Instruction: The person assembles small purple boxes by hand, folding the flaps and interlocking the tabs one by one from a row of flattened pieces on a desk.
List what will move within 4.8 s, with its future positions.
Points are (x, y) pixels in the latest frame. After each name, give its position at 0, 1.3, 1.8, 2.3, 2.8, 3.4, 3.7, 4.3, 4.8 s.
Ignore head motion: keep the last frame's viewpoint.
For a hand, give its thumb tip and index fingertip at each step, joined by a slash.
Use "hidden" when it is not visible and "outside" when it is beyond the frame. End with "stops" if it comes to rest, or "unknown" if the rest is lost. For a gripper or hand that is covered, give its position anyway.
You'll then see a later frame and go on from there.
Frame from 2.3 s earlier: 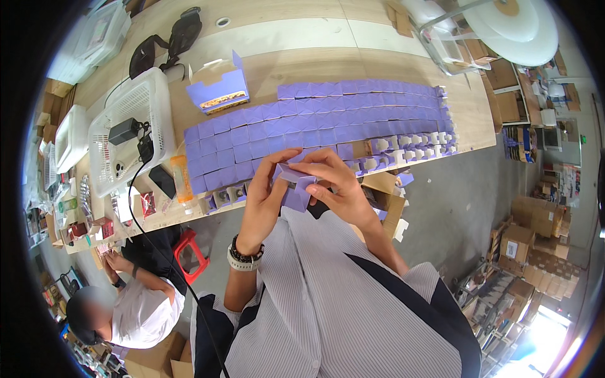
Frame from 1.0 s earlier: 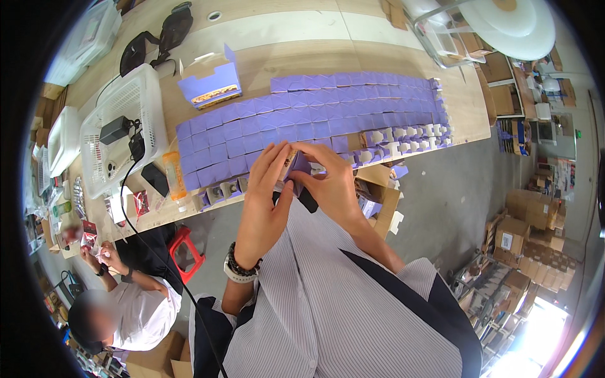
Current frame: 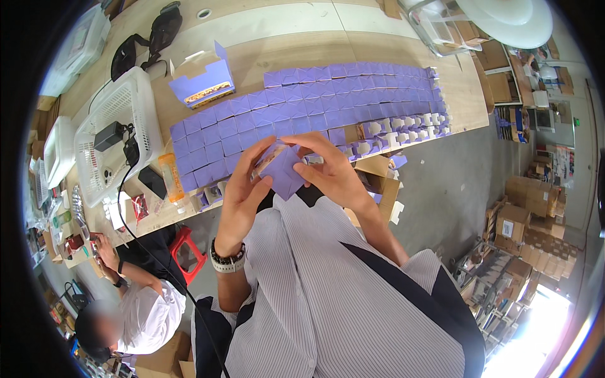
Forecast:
small purple box: (282, 169) (359, 129) (351, 132) stops
small purple box: (371, 129) (371, 129) (367, 132) (341, 141) (310, 150) (299, 161) (301, 162) (309, 163) (310, 158)
left hand: (270, 180)/(268, 138) (296, 161)/(296, 144) (307, 159)/(308, 142) (341, 150)/(338, 120) (306, 150)/(306, 130) (294, 150)/(297, 130) (294, 153)/(300, 131) (293, 156)/(295, 133) (294, 159)/(293, 132)
right hand: (292, 182)/(282, 143) (354, 139)/(351, 128) (373, 126)/(372, 120) (355, 139)/(350, 127) (334, 158)/(324, 158) (310, 159)/(305, 134) (316, 158)/(312, 133) (308, 168)/(305, 136) (305, 163)/(310, 134)

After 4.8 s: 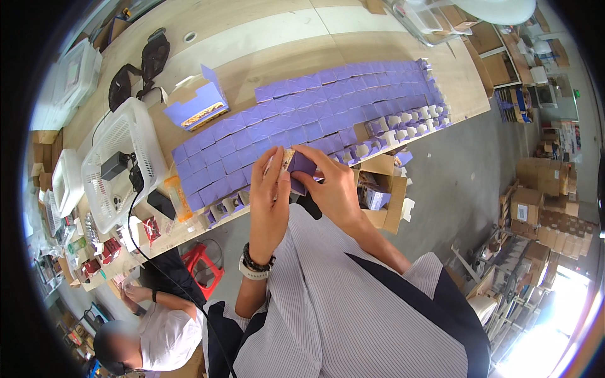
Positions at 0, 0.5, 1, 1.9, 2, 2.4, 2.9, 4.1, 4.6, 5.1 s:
small purple box: (299, 170) (298, 174) (332, 155) (362, 131) stops
small purple box: (377, 127) (377, 127) (377, 127) (378, 127) (379, 127) (350, 124) (312, 161) (295, 186) (289, 184) (290, 185)
left hand: (284, 172)/(281, 147) (282, 172)/(284, 149) (298, 167)/(294, 153) (301, 159)/(298, 146) (305, 158)/(302, 144) (335, 159)/(331, 123) (294, 159)/(304, 134) (287, 179)/(292, 160) (283, 199)/(287, 156) (285, 200)/(288, 157)
right hand: (296, 175)/(297, 146) (297, 175)/(296, 148) (339, 167)/(335, 139) (376, 130)/(379, 124) (378, 131)/(381, 126) (361, 135)/(366, 135) (325, 176)/(322, 162) (305, 182)/(292, 162) (299, 189)/(287, 163) (300, 186)/(293, 166)

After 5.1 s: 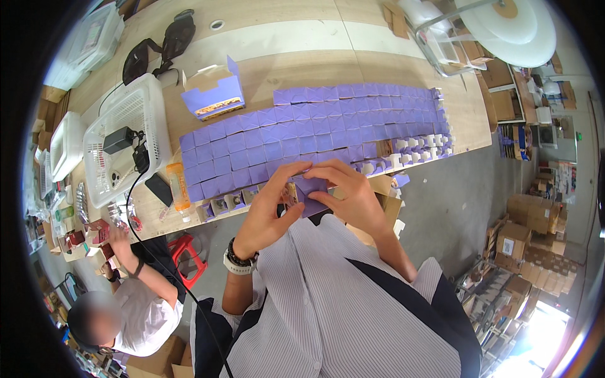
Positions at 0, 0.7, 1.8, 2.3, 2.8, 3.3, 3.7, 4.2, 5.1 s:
small purple box: (307, 194) (309, 203) (339, 181) (384, 147) stops
small purple box: (400, 145) (400, 145) (400, 145) (400, 145) (400, 145) (404, 145) (351, 149) (330, 163) (318, 189)
left hand: (298, 207)/(308, 166) (296, 211)/(309, 166) (331, 188)/(339, 150) (338, 171)/(337, 147) (335, 165)/(336, 143) (340, 168)/(342, 148) (345, 149)/(343, 135) (320, 162)/(328, 148) (309, 187)/(318, 158)
right hand: (313, 195)/(311, 175) (310, 207)/(308, 182) (343, 200)/(339, 166) (389, 151)/(384, 137) (385, 152)/(385, 143) (397, 146)/(398, 142) (364, 170)/(362, 159) (338, 171)/(343, 153) (323, 196)/(323, 178)

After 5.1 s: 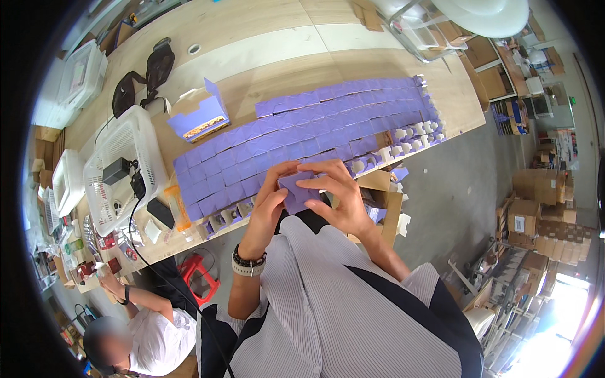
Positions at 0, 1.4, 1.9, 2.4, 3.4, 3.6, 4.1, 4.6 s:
small purple box: (299, 192) (337, 172) (380, 140) (379, 143) hidden hidden hidden hidden
small purple box: (399, 135) (399, 135) (399, 135) (397, 136) (389, 136) (381, 141) (371, 177) (370, 191)
left hand: (290, 192)/(296, 162) (315, 186)/(310, 161) (321, 177)/(318, 157) (343, 160)/(339, 142) (375, 137)/(369, 127) (377, 147)/(370, 131) (355, 178)/(354, 152) (355, 191)/(353, 161)
right hand: (305, 199)/(300, 180) (347, 184)/(343, 156) (386, 143)/(379, 132) (394, 139)/(394, 135) (390, 143)/(394, 130) (382, 151)/(385, 134) (363, 182)/(375, 154) (366, 196)/(371, 173)

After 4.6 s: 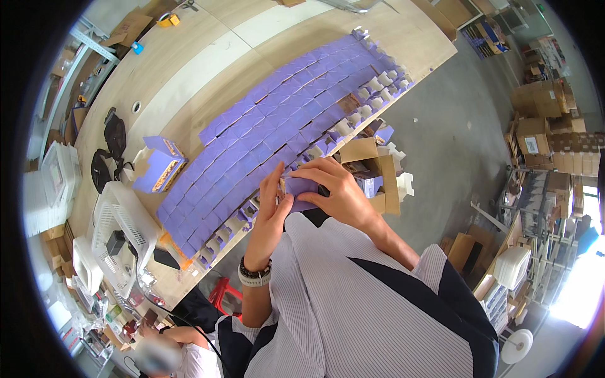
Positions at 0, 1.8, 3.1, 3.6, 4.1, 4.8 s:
small purple box: (300, 192) (340, 128) (345, 106) (352, 96) stops
small purple box: (362, 95) (362, 95) (362, 95) (362, 86) (327, 124) (321, 127)
left hand: (289, 196)/(280, 163) (327, 138)/(317, 114) (310, 148)/(305, 134) (314, 138)/(309, 124) (316, 127)/(309, 117) (315, 123)/(305, 115)
right hand: (302, 197)/(294, 173) (338, 133)/(332, 118) (344, 111)/(348, 104) (358, 96)/(357, 92) (336, 145)/(329, 140) (335, 133)/(326, 111)

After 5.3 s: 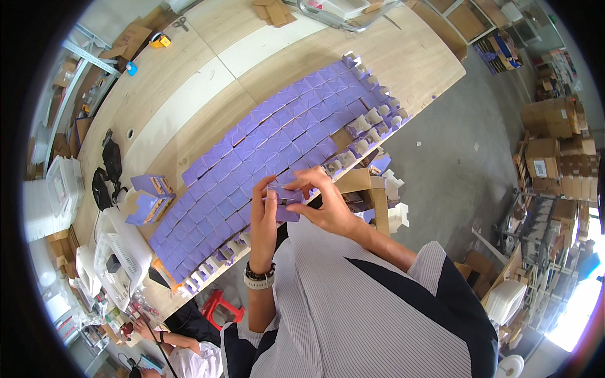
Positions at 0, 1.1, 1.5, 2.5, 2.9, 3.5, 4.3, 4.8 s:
small purple box: (285, 202) (290, 202) (289, 198) (281, 193) (284, 197) (275, 198) (288, 209) (344, 135)
left hand: (268, 190)/(274, 178) (275, 196)/(275, 185) (282, 201)/(271, 171) (266, 189)/(261, 164) (266, 188)/(266, 169) (282, 210)/(265, 174) (297, 225)/(273, 183) (289, 216)/(273, 191)
right hand: (291, 209)/(284, 192) (291, 203)/(287, 186) (296, 193)/(290, 181) (297, 189)/(291, 178) (291, 195)/(282, 182) (294, 198)/(278, 181) (308, 222)/(278, 196) (352, 138)/(338, 125)

